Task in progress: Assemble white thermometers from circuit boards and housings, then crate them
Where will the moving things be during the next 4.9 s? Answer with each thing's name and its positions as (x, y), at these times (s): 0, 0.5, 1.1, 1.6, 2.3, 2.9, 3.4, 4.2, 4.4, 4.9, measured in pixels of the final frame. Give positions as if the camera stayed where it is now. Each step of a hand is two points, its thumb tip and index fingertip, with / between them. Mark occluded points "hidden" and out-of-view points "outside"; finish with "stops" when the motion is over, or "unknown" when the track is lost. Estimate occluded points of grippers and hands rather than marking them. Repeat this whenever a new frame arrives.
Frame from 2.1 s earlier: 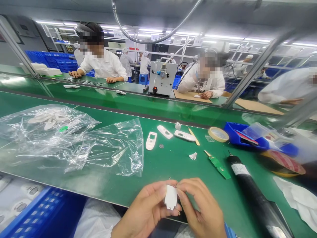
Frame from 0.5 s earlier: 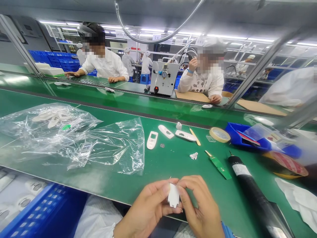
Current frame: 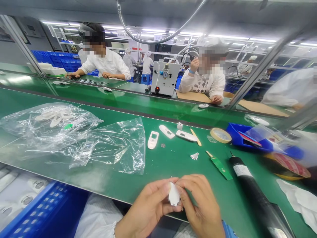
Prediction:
left hand: (171, 182)/(180, 180) (174, 183)/(183, 180) (173, 183)/(182, 183) (173, 184)/(183, 189) (174, 184)/(182, 181) (177, 187)/(186, 183) (176, 184)/(183, 181) (176, 190)/(183, 184) stops
right hand: (182, 187)/(176, 188) (187, 189)/(178, 187) (183, 189)/(177, 188) (181, 187)/(176, 187) (186, 192)/(176, 188) (183, 186)/(178, 187) (188, 189)/(183, 190) (187, 195)/(180, 195) (184, 189)/(183, 183) (184, 188)/(181, 183)

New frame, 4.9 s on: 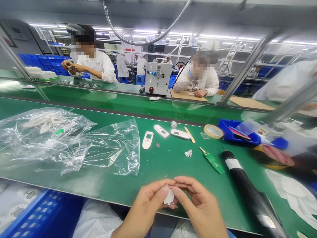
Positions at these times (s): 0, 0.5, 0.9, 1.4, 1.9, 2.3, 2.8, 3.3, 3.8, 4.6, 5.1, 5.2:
small white display module: (169, 196) (168, 196) (166, 195) (166, 196) (166, 190) (163, 190) (138, 171) (145, 171) (154, 173) (155, 179) hidden hidden
green circuit board with metal probe: (213, 161) (213, 161) (213, 161) (213, 161) (213, 161) (213, 161) (213, 161) (213, 161) (210, 157) (163, 181) (161, 183) (161, 183)
left hand: (168, 188)/(177, 182) (171, 186)/(177, 186) (168, 182)/(176, 184) (168, 184)/(176, 184) (164, 178)/(173, 176) (164, 178)/(173, 178) (132, 163)/(140, 156) (141, 164)/(146, 155) (148, 169)/(153, 160) (153, 178)/(156, 164) stops
right hand: (176, 185)/(174, 180) (175, 189)/(176, 187) (172, 189)/(174, 184) (170, 187)/(176, 182) (171, 182)/(171, 180) (169, 183)/(173, 184) (170, 182)/(169, 175) (192, 168)/(190, 162) (214, 164)/(211, 161) (174, 184)/(165, 174) (170, 185)/(166, 177) (170, 185)/(165, 177)

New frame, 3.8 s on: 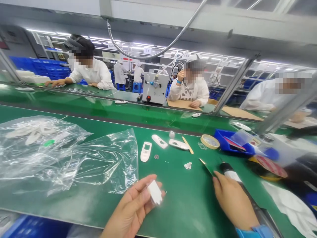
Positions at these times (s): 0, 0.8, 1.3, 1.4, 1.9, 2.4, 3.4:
small white display module: (155, 192) (157, 201) hidden hidden hidden hidden (168, 201)
green circuit board with metal probe: (210, 170) (166, 206) (165, 209) (166, 209) (165, 208) (164, 211) (176, 205)
left hand: (148, 187)/(153, 176) (155, 200)/(157, 182) (155, 201)/(157, 183) (155, 200)/(157, 182) (153, 201)/(155, 182) (157, 206)/(158, 187) (167, 208)/(171, 190)
right hand: (215, 178)/(210, 174) (177, 206)/(167, 193) (174, 207)/(167, 196) (174, 208)/(167, 196) (171, 206)/(165, 196) (167, 210)/(163, 196) unknown

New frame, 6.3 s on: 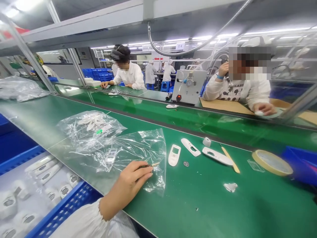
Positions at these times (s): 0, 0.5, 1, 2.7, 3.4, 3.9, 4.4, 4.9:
green circuit board with metal probe: (150, 168) (155, 176) (156, 180) (146, 187) (145, 185) (147, 185) (150, 186) (151, 184)
black electric screwdriver: hidden hidden (295, 180) (233, 201) (198, 175) (197, 172) (230, 192) (195, 155)
left hand: (148, 175)/(154, 170) (155, 174)/(159, 175) (153, 187)/(163, 181) (154, 198)/(161, 198) (143, 191)/(146, 179) (147, 192)/(150, 181) (151, 192)/(153, 183) (150, 189)/(156, 185)

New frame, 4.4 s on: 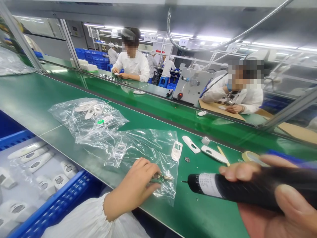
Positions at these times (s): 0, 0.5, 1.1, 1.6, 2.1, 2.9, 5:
green circuit board with metal probe: (158, 178) (159, 176) (159, 177) (159, 176) (159, 176) (159, 176) (162, 183)
black electric screwdriver: (258, 188) (227, 154) (216, 151) (209, 148) (192, 140) (193, 141) hidden
left hand: (160, 184)/(161, 176) (159, 181)/(164, 177) (159, 181)/(164, 177) (157, 181)/(163, 177) (157, 181)/(163, 178) (158, 181)/(163, 177) (174, 187)/(179, 185)
right hand: (281, 182)/(271, 162) (204, 150)/(207, 139) (195, 148)/(198, 138) (189, 148)/(192, 137) (169, 142)/(172, 143) (204, 144)/(177, 138) unknown

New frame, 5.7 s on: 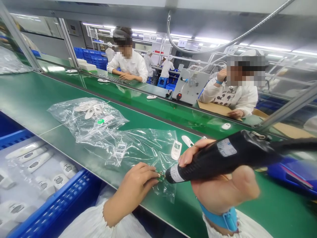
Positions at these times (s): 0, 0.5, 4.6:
green circuit board with metal probe: (160, 177) (159, 176) (192, 143)
black electric screwdriver: (220, 157) (207, 154) hidden
left hand: (157, 180)/(161, 176) (157, 180)/(161, 176) (200, 148)/(196, 140)
right hand: (244, 167)/(204, 145) (227, 162)/(195, 143) outside/(306, 64)

